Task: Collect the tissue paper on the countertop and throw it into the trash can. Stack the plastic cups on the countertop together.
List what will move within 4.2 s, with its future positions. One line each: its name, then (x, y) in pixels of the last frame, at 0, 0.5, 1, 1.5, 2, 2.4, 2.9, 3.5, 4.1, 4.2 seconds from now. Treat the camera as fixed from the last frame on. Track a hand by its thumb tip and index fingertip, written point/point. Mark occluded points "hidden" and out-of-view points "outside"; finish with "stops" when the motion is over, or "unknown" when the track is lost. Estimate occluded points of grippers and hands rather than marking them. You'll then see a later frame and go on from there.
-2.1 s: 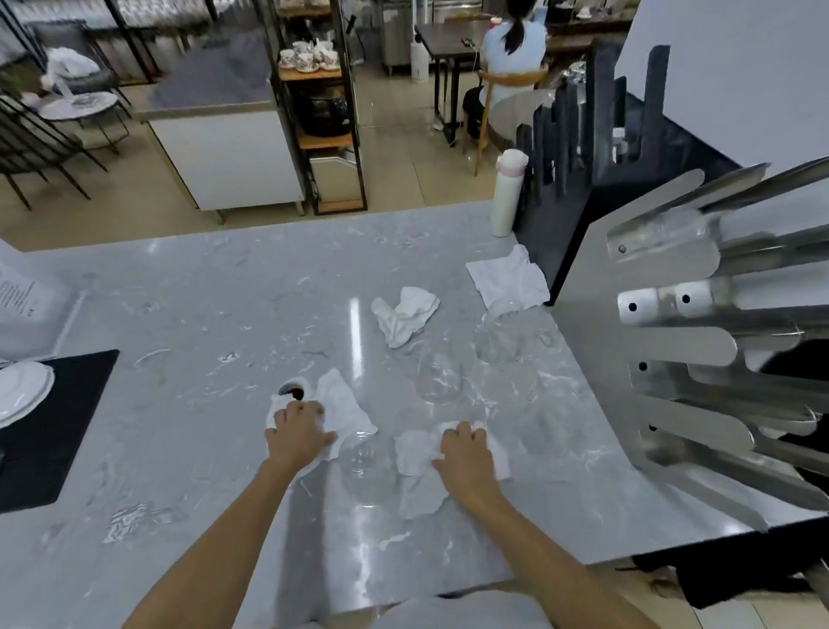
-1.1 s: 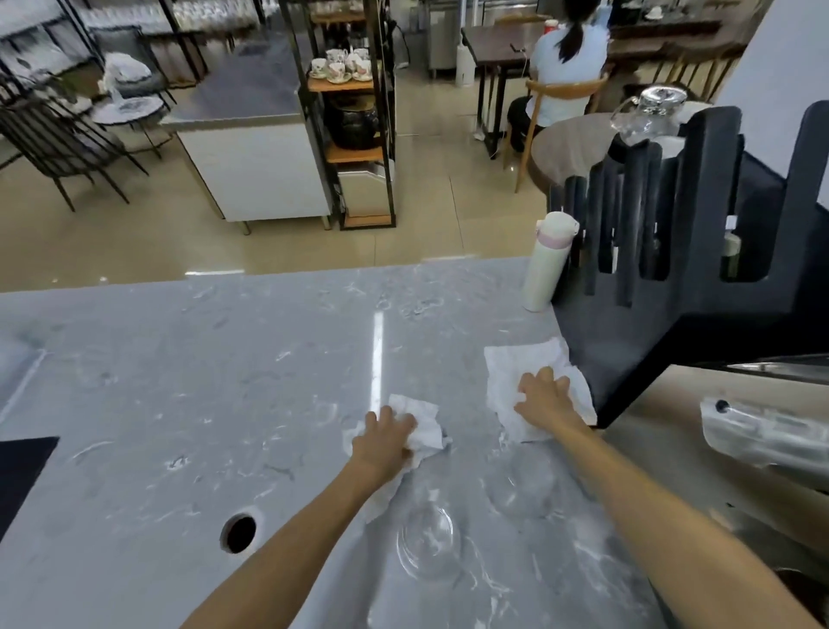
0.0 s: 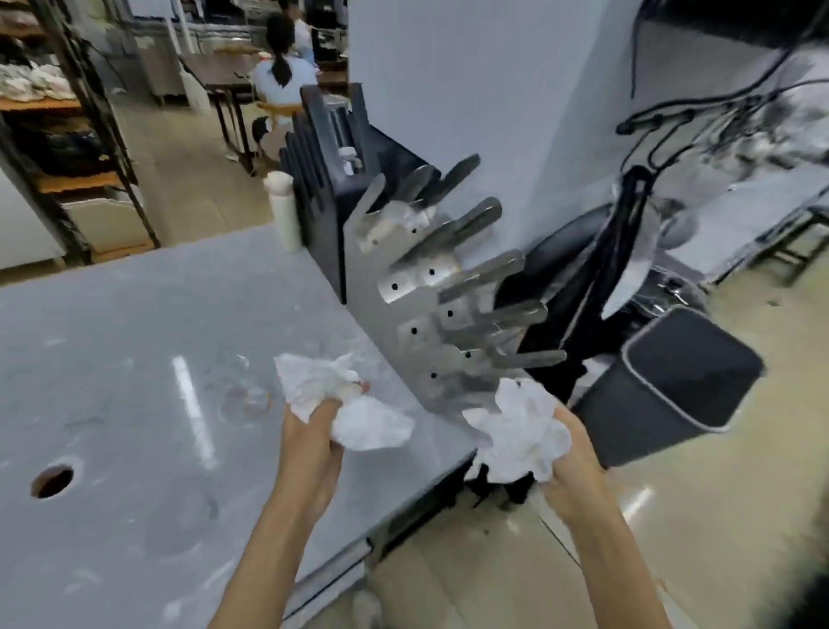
white tissue paper: hidden hidden (698, 362) (636, 367) (638, 397) (671, 394) (671, 394) hidden hidden hidden
white tissue paper: hidden hidden (810, 362) (674, 372) (680, 384) (675, 401) (675, 401) hidden hidden hidden

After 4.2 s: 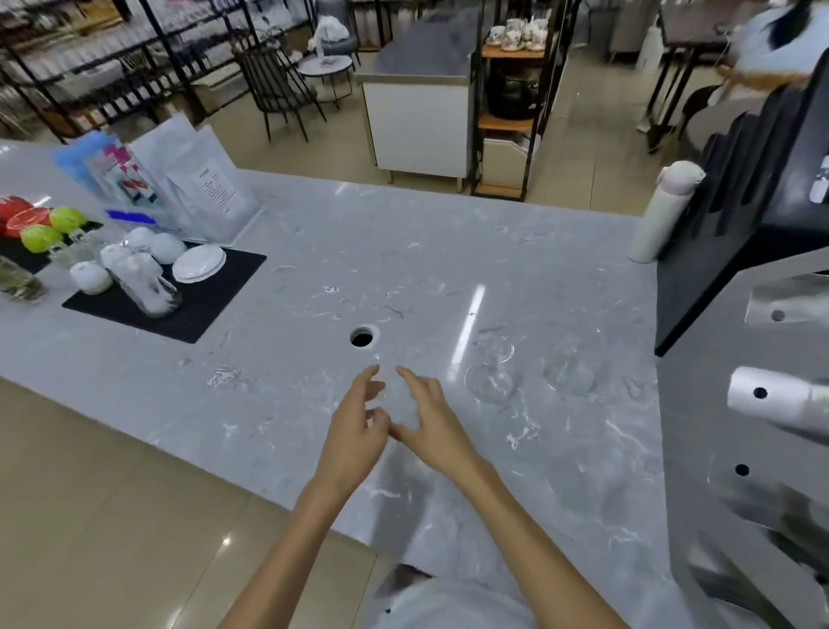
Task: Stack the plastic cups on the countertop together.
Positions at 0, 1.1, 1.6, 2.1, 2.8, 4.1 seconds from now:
clear plastic cup: hidden (394, 409) (405, 403) (440, 388) (439, 399) (507, 409)
clear plastic cup: (491, 372) (491, 372) (492, 358) (471, 369) (450, 390) (519, 406)
clear plastic cup: (571, 367) (571, 367) hidden hidden (522, 361) (531, 410)
left hand: (376, 408)/(378, 363) (364, 387)/(354, 368) (377, 379)/(363, 357) (417, 361)/(409, 343) (412, 371)/(405, 354) (490, 368)/(486, 356)
right hand: (380, 422)/(398, 366) (480, 377)/(482, 338) (518, 342)/(524, 322) (503, 337)/(490, 315) (534, 335)/(538, 308) (562, 377)/(565, 354)

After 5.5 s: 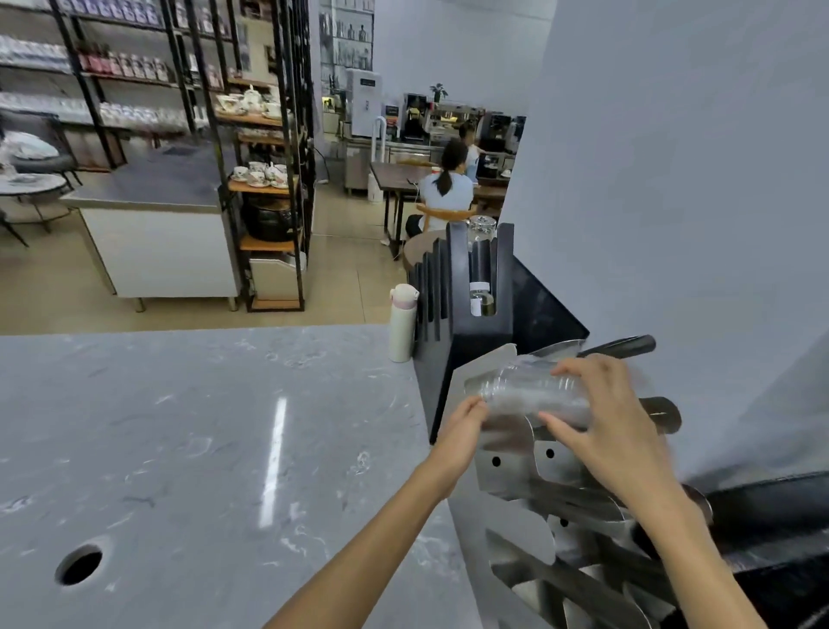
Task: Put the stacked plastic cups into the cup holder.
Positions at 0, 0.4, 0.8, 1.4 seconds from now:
clear plastic cup: (525, 392) (501, 392) (495, 394) (493, 395)
clear plastic cup: (532, 392) (506, 390) (499, 393) (496, 394)
clear plastic cup: (541, 392) (512, 388) (502, 393) (500, 394)
left hand: (485, 401)/(501, 401) (478, 402)/(457, 389) (473, 402)/(463, 395) (469, 403)/(462, 397)
right hand: (540, 419)/(553, 372) (508, 415)/(513, 366) (514, 419)/(500, 378) (525, 416)/(510, 371)

